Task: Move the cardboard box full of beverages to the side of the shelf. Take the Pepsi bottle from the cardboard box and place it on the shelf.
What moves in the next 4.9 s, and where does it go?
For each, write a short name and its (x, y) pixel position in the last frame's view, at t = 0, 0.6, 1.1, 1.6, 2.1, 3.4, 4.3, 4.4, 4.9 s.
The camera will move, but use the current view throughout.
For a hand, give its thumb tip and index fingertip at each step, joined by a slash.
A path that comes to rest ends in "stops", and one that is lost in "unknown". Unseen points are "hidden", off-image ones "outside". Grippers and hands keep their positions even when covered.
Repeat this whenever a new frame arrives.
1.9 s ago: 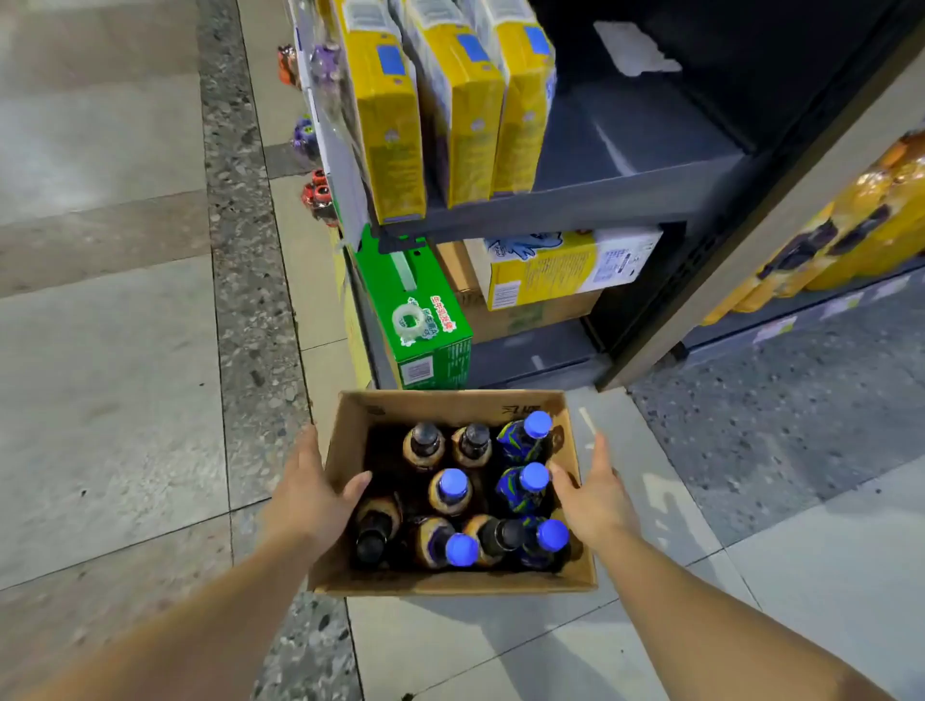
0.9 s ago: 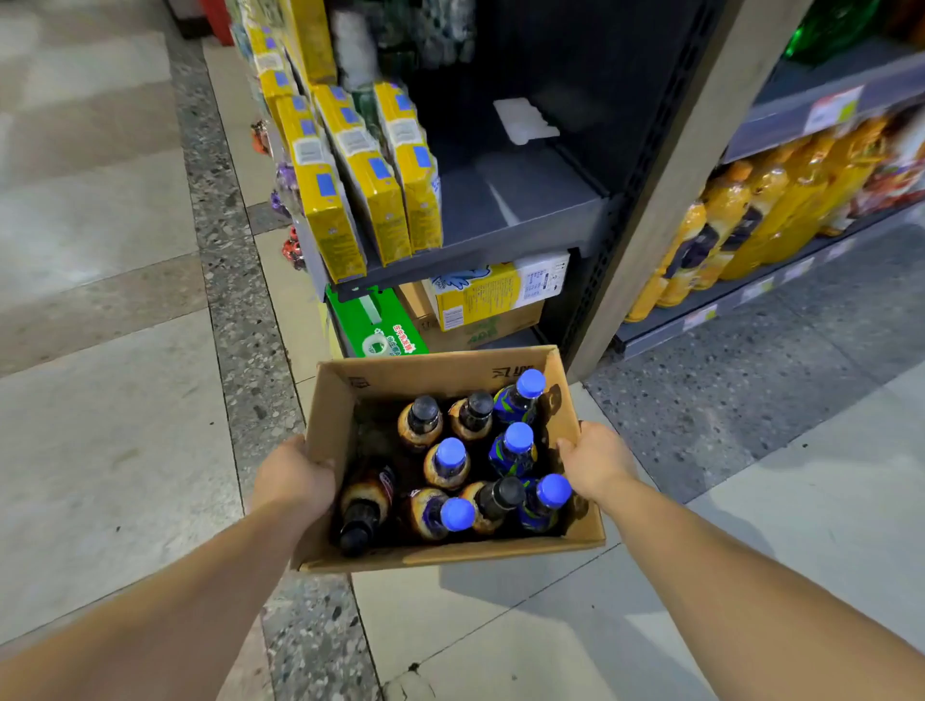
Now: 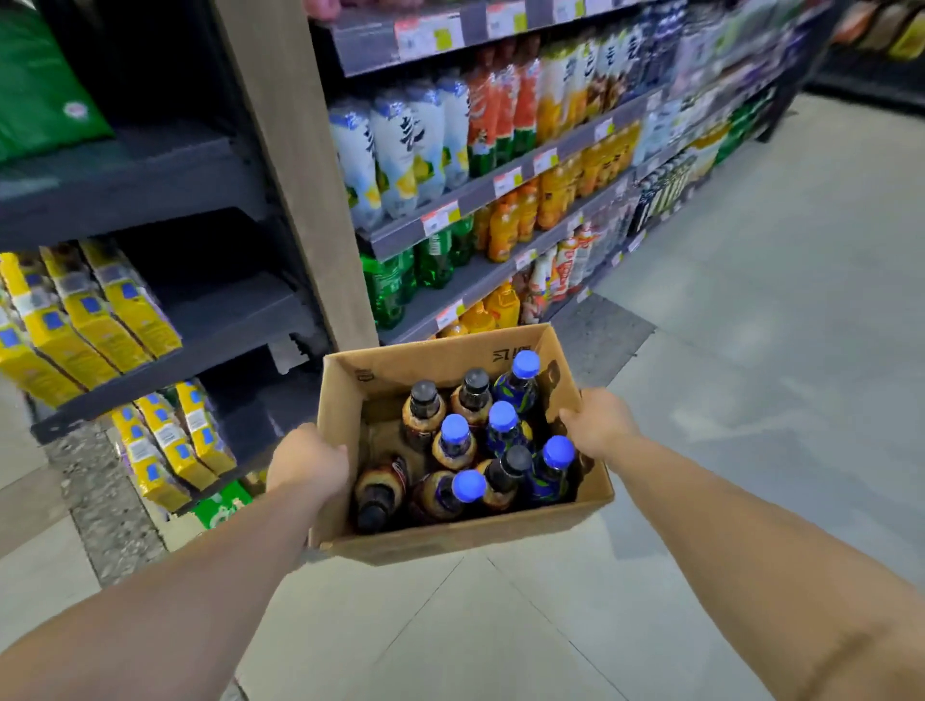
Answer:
cardboard box of beverages: (460, 442) (658, 307) (742, 244) (692, 228) (633, 264) (574, 336) (578, 329) stops
blue-capped Pepsi bottle: (454, 442) (454, 442) (454, 442) (454, 442) (454, 442) (454, 442) (454, 442) (571, 339) (572, 335)
black-capped Pepsi bottle: (471, 396) (471, 396) (471, 396) (471, 396) (471, 396) (471, 396) (471, 396) (471, 396) (560, 325)
left hand: (341, 445)/(322, 446) (559, 302)/(552, 308) (657, 255)/(650, 261) (635, 251)/(627, 256) (601, 286)/(594, 292) (549, 350)/(538, 359) (582, 339)/(559, 335) (581, 340)/(561, 335) (579, 335)/(568, 325)
right hand: (565, 409)/(570, 416) (745, 287)/(746, 300) (793, 218)/(795, 226) (722, 207)/(722, 212) (649, 241)/(647, 246) (589, 316)/(589, 318) (574, 312)/(562, 303) (574, 321)/(558, 310) (563, 325)/(551, 320)

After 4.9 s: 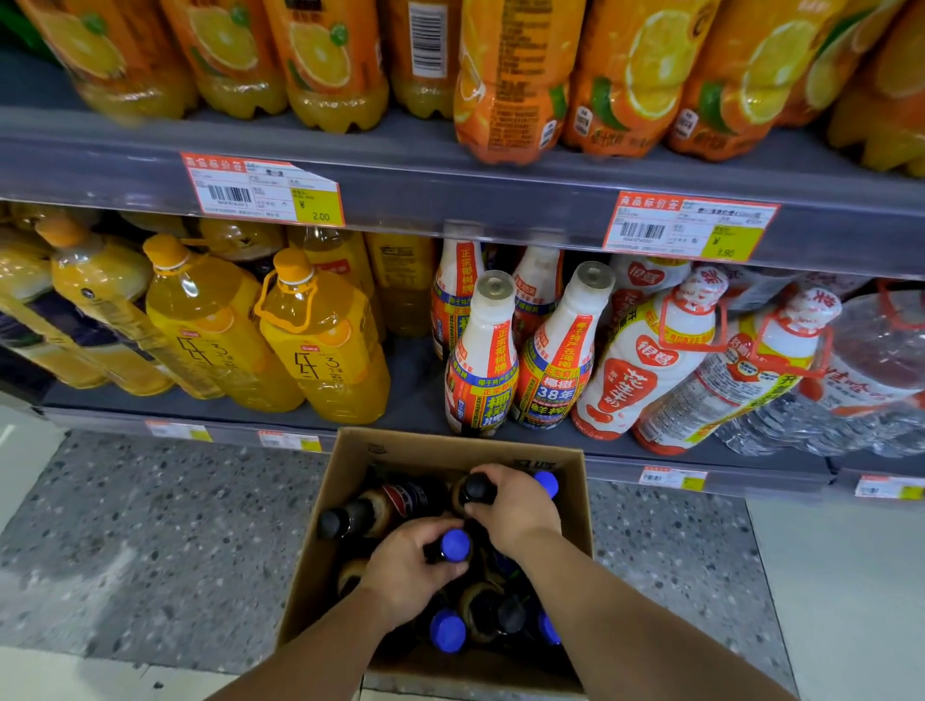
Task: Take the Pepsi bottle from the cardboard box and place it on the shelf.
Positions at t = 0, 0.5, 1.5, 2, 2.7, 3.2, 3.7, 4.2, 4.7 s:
blue-capped Pepsi bottle: (447, 549) (428, 516) hidden hidden hidden hidden hidden hidden hidden
black-capped Pepsi bottle: (471, 493) (512, 462) hidden hidden hidden hidden hidden hidden hidden
left hand: (468, 566)/(469, 518) (452, 523)/(447, 466) unknown
right hand: (469, 501)/(474, 463) (499, 469)/(503, 432) unknown

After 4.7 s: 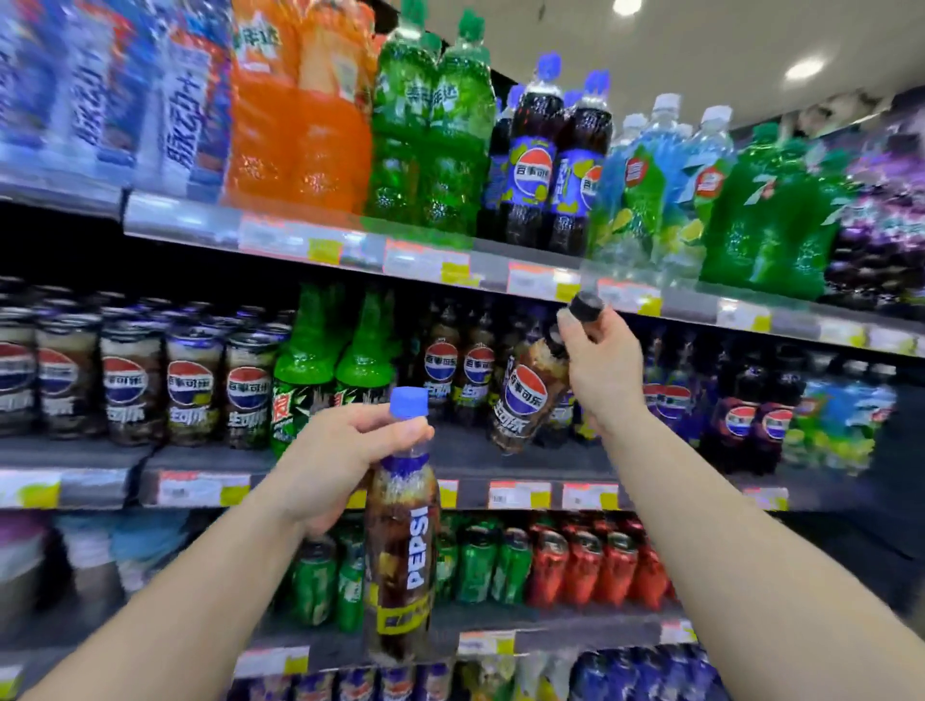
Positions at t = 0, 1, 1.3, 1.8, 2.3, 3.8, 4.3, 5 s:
blue-capped Pepsi bottle: (402, 532) (447, 460) (452, 453) (442, 458) (446, 423) (450, 371) stops
black-capped Pepsi bottle: (535, 380) (485, 383) (479, 380) (480, 375) (487, 369) stops
left hand: (434, 432)/(434, 426) (452, 380)/(452, 377) (465, 374)/(458, 371) (451, 379)/(449, 381) (458, 335)/(457, 336) (442, 384)/(426, 362) (440, 395)/(421, 367) (426, 411)/(409, 382)
right hand: (561, 313)/(560, 316) (469, 401)/(508, 389) (465, 417)/(499, 407) (478, 413)/(497, 420) (442, 454)/(431, 402) (421, 420)/(454, 400) (421, 413)/(455, 404) (432, 416)/(459, 414)

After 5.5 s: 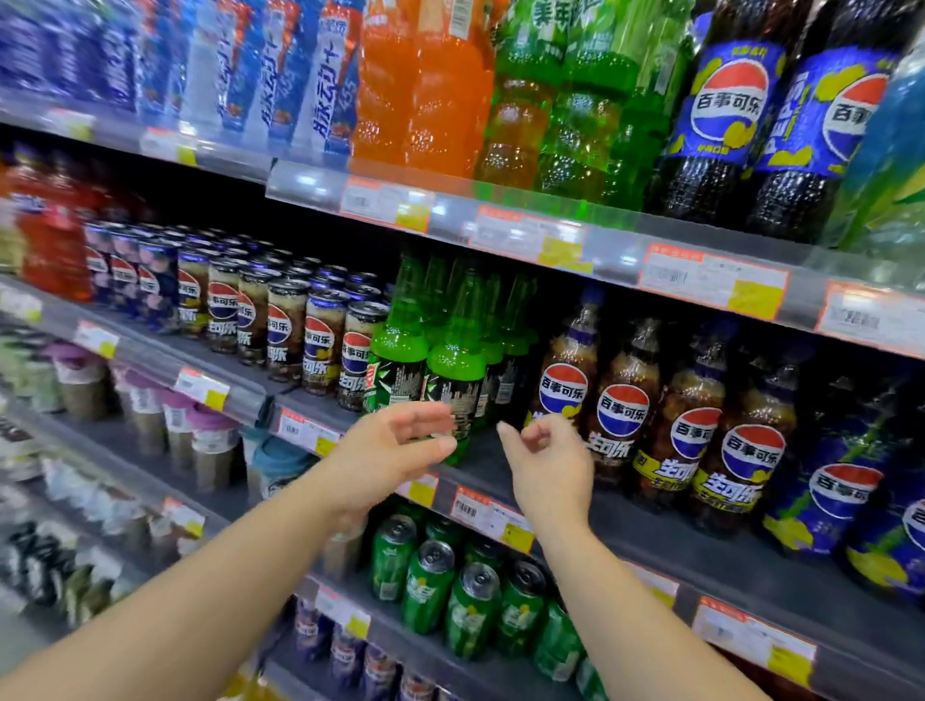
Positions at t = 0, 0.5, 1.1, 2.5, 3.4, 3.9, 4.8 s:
left hand: (450, 441)/(454, 407) outside outside outside outside outside outside
right hand: (504, 423)/(525, 445) outside outside outside outside outside outside

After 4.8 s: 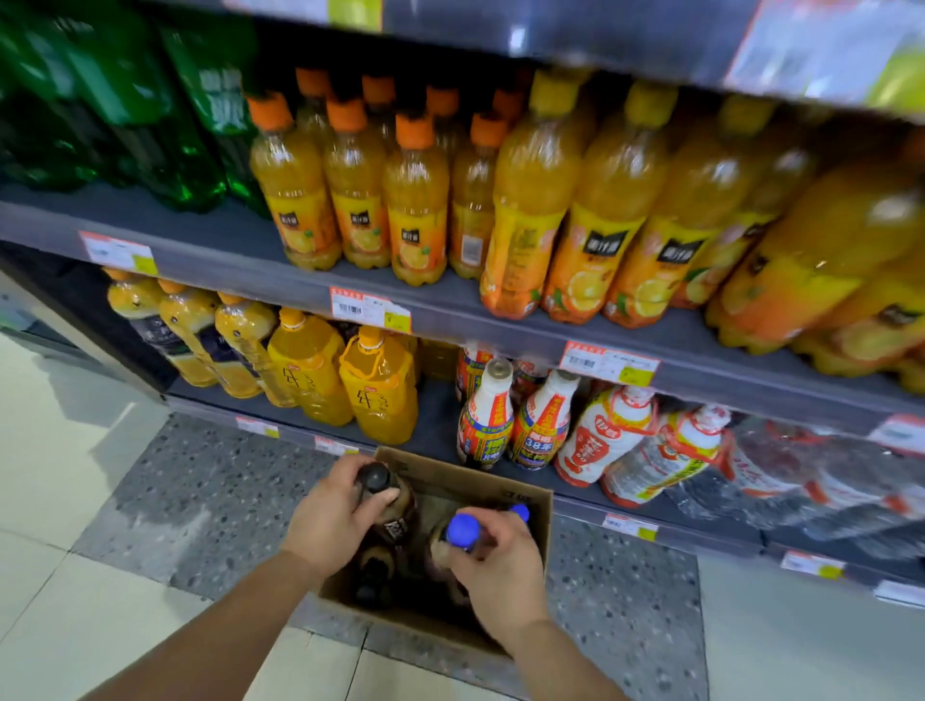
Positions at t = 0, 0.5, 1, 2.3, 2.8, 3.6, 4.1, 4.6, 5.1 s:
black-capped Pepsi Zero Sugar bottle: (389, 506) (528, 318) hidden hidden hidden hidden hidden hidden hidden
blue-capped Pepsi bottle: (455, 549) (716, 388) hidden hidden hidden hidden hidden hidden hidden
left hand: (391, 492)/(376, 471) outside unknown
right hand: (444, 555)/(449, 523) (829, 250)/(904, 159) unknown

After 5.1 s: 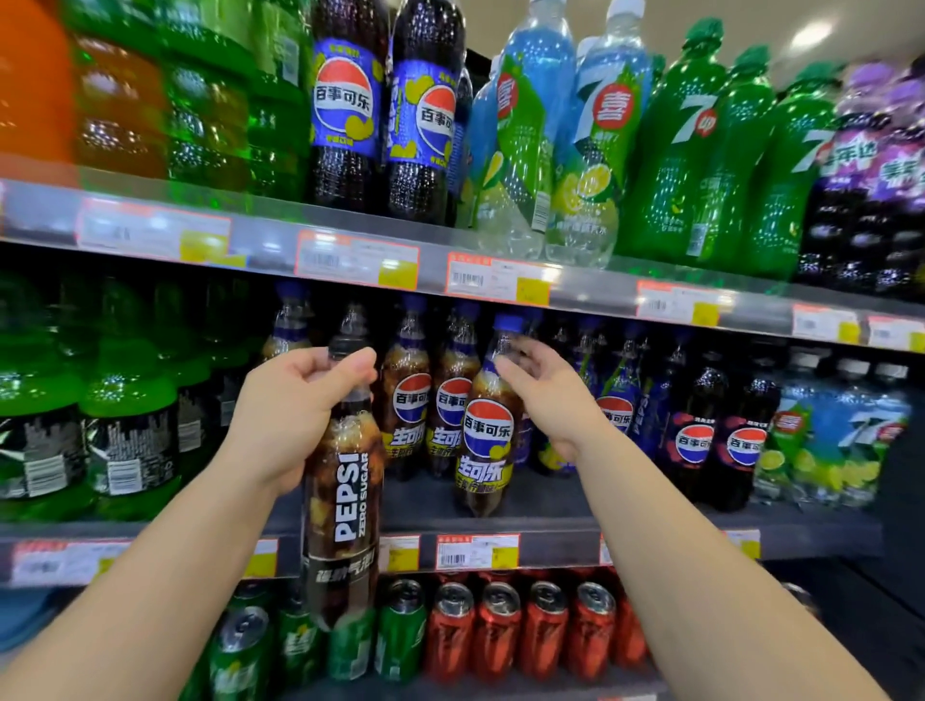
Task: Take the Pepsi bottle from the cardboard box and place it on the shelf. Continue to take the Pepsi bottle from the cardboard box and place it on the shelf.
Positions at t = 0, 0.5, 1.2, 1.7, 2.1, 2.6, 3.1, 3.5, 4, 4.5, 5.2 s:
black-capped Pepsi Zero Sugar bottle: (343, 491) (335, 522) (118, 541) (221, 507) (356, 448) (342, 415) (337, 414) (343, 412) (343, 412) (308, 425) hidden
blue-capped Pepsi bottle: (490, 422) (487, 422) (269, 405) (265, 403) (265, 403) (265, 403) (265, 403) (265, 403) (265, 403) (265, 403) hidden
left hand: (373, 353)/(373, 358) (355, 376)/(348, 392) (140, 370)/(134, 373) (250, 355)/(244, 373) (365, 329)/(323, 305) (277, 405)/(241, 389) (273, 434)/(233, 416) (272, 432)/(235, 415) (251, 467)/(212, 451) outside unknown
right hand: (496, 359)/(504, 339) (448, 489)/(493, 460) (240, 484)/(284, 449) (264, 472)/(288, 425) (329, 478)/(361, 415) (299, 435)/(361, 386) (308, 480)/(355, 446) (301, 478)/(364, 444) (322, 482)/(348, 447) outside unknown

